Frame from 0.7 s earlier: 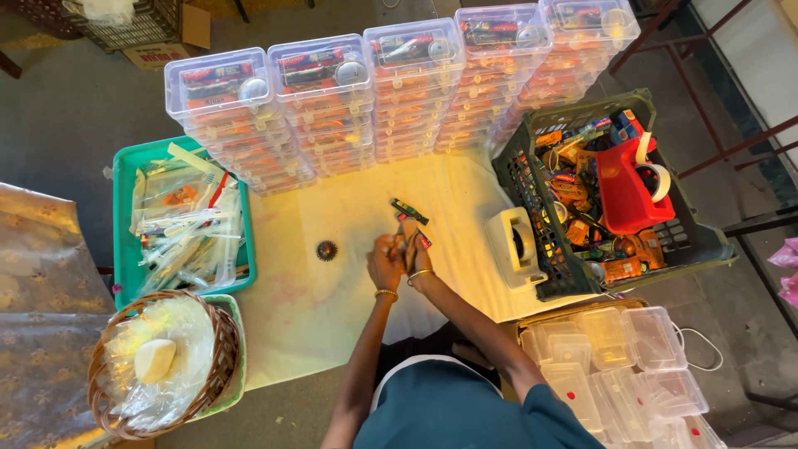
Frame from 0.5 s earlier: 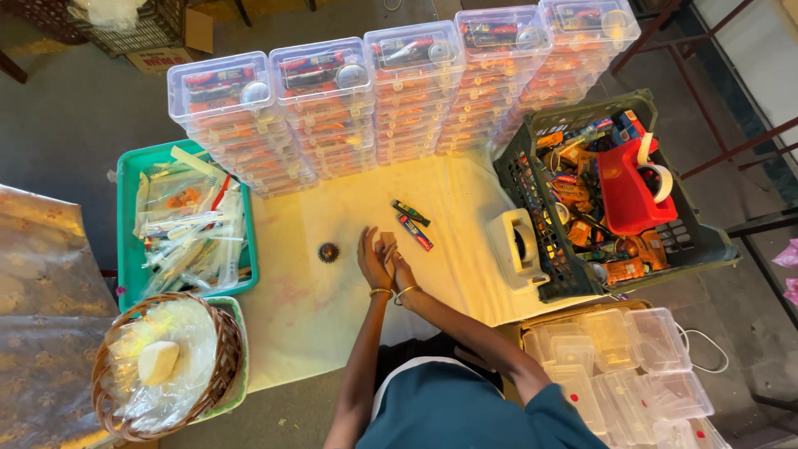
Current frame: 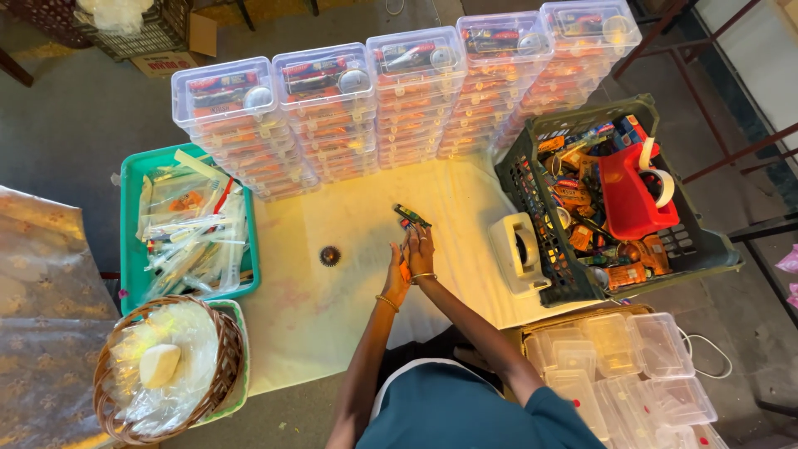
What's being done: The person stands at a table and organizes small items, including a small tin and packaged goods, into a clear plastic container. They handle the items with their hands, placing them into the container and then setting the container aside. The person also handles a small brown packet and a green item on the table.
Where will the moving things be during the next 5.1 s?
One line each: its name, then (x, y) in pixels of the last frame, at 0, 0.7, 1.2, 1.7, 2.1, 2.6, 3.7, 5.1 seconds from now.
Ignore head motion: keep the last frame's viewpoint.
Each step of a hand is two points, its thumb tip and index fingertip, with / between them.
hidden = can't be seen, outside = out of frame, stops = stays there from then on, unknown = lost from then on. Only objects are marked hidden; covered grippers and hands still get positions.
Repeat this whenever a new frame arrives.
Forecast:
orange toy car: (404, 269) (390, 278) (385, 268) (390, 274) (395, 278) hidden (352, 228) (380, 223)
small brown packet: hidden hidden hidden (384, 254) hidden hidden (412, 223) (389, 266)
left hand: (390, 240)/(411, 229) (364, 249)/(396, 244) (363, 248)/(392, 246) (351, 246)/(374, 249) (378, 245)/(398, 253) (371, 247)/(386, 252) (351, 244)/(350, 236) (389, 265)/(389, 267)
right hand: (412, 235)/(416, 224) (392, 250)/(393, 243) (379, 266)/(382, 252) (371, 271)/(370, 257) (402, 256)/(395, 248) (375, 275)/(373, 261) (423, 234)/(429, 224) (388, 262)/(391, 251)

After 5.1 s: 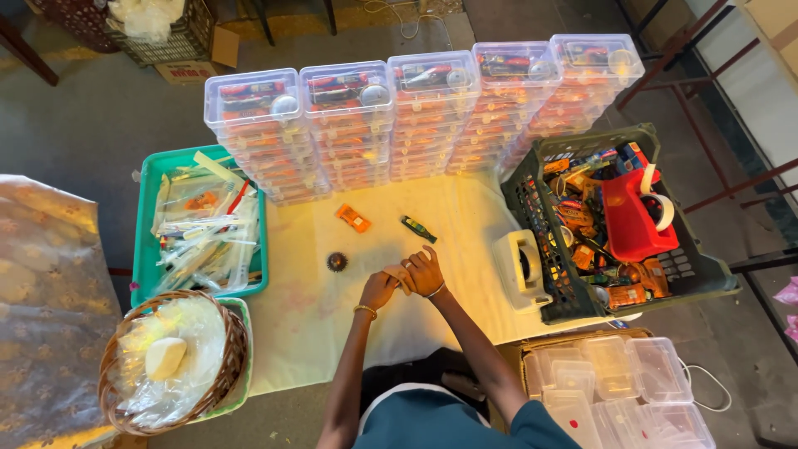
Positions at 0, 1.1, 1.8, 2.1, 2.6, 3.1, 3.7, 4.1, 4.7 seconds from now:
blue and red toy car: hidden hidden (439, 285) (453, 291) (442, 297) (441, 291) (449, 286) (429, 265) (432, 288)
small brown packet: (399, 274) (437, 269) (449, 266) (465, 262) (453, 266) (465, 253) (470, 258) (436, 283) (438, 277)
left hand: (398, 274)/(398, 277) (434, 291)/(434, 277) (443, 298)/(439, 279) (449, 300)/(451, 290) (433, 292)/(439, 287) (448, 298)/(444, 288) (444, 293)/(446, 287) (421, 273)/(411, 260) (430, 282)/(426, 272)
right hand: (398, 270)/(402, 260) (439, 274)/(440, 254) (445, 271)/(439, 268) (468, 255)/(454, 261) (450, 265)/(439, 270) (447, 258)/(446, 263) (473, 254)/(454, 259) (429, 280)/(431, 281) (422, 298)/(434, 280)

